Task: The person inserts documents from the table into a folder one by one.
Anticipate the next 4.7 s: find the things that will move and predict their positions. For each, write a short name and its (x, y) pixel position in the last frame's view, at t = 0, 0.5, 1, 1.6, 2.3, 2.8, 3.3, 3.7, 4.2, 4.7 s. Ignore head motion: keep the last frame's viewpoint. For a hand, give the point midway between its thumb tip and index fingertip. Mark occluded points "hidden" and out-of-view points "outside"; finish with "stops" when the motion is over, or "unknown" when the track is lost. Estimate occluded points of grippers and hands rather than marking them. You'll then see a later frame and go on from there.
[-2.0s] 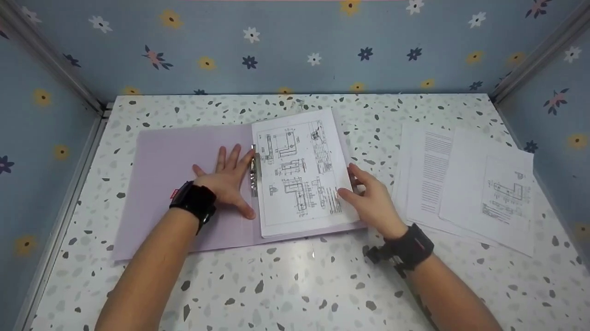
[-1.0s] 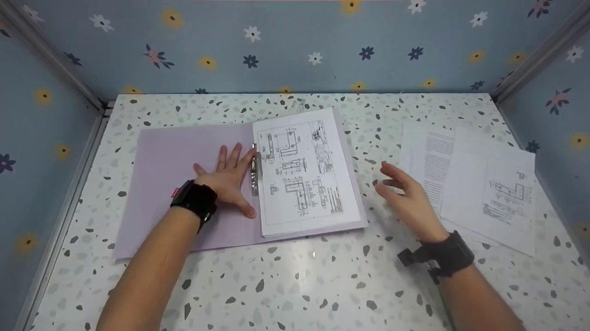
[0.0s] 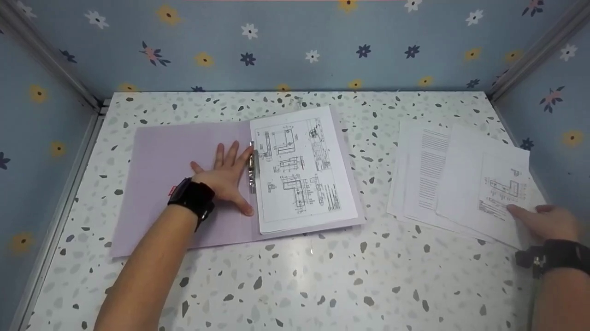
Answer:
sheet with black technical drawing: (483, 183) (485, 184) (485, 182) (492, 181) (502, 158) (455, 154) (400, 153) (361, 161) (318, 164) (304, 165)
right hand: (520, 205) (519, 208) (519, 208) (527, 204) (529, 182) (487, 171) (431, 165) (393, 168) (352, 165) (336, 160)

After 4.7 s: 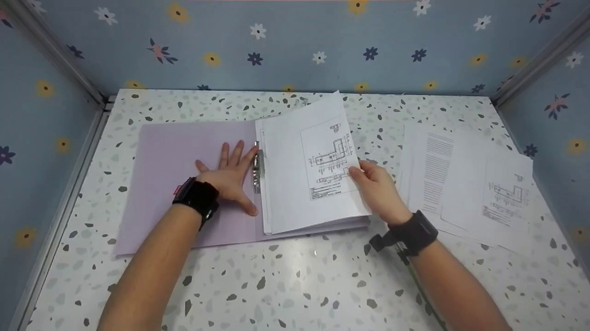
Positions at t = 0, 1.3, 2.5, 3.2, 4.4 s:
right hand: (342, 162) (334, 162) (386, 176) (485, 192) (517, 218)

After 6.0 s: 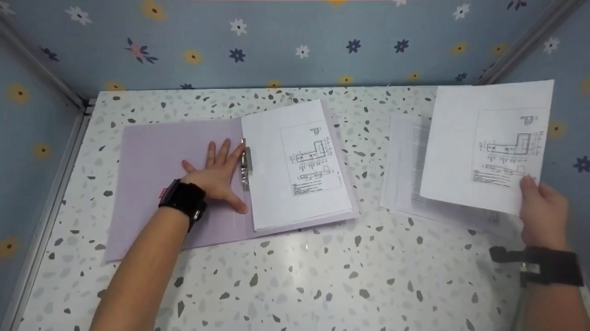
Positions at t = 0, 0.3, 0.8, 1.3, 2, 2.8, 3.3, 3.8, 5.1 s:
sheet with black technical drawing: hidden (435, 143) (354, 151) (308, 161) (293, 162) stops

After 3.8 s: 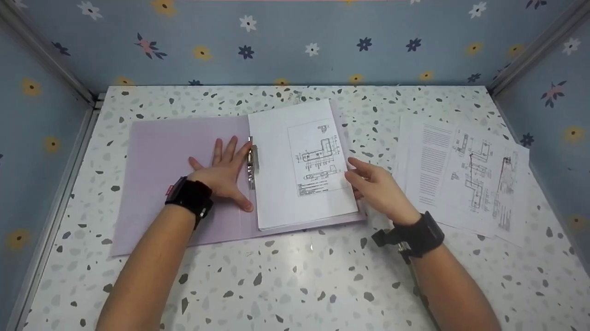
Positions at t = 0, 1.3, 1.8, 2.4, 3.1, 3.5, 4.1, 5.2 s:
technical drawing sheet with red lines: (485, 178) (485, 178) (485, 178) (485, 178) (490, 176) (489, 176) (494, 177) (420, 142)
right hand: (340, 162) (399, 168) (483, 180) (515, 197) (502, 199) (500, 200) (511, 194) (444, 153)

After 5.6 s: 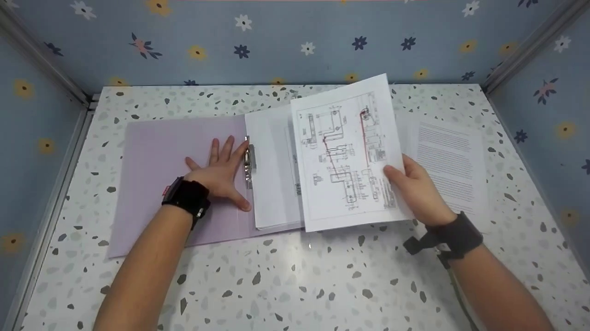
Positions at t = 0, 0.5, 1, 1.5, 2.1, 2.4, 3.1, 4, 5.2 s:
technical drawing sheet with red lines: (348, 154) (309, 157) (296, 163) stops
right hand: (377, 155) (338, 151) (329, 148) (327, 152) (329, 154) (330, 154) (348, 149) (466, 165) (468, 176)

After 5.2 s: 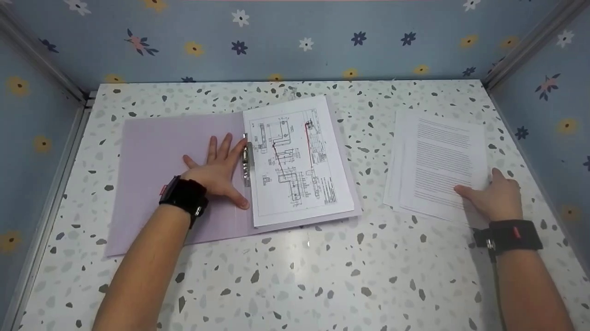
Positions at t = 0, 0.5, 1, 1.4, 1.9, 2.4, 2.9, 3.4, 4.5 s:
sheet of printed text: (445, 166) (446, 166) (446, 167) (446, 166) (448, 167) (447, 167) (443, 152) (424, 138) (315, 149)
right hand: (468, 174) (468, 171) (468, 170) (468, 170) (468, 169) (475, 173) (479, 161) (454, 148) (346, 136)

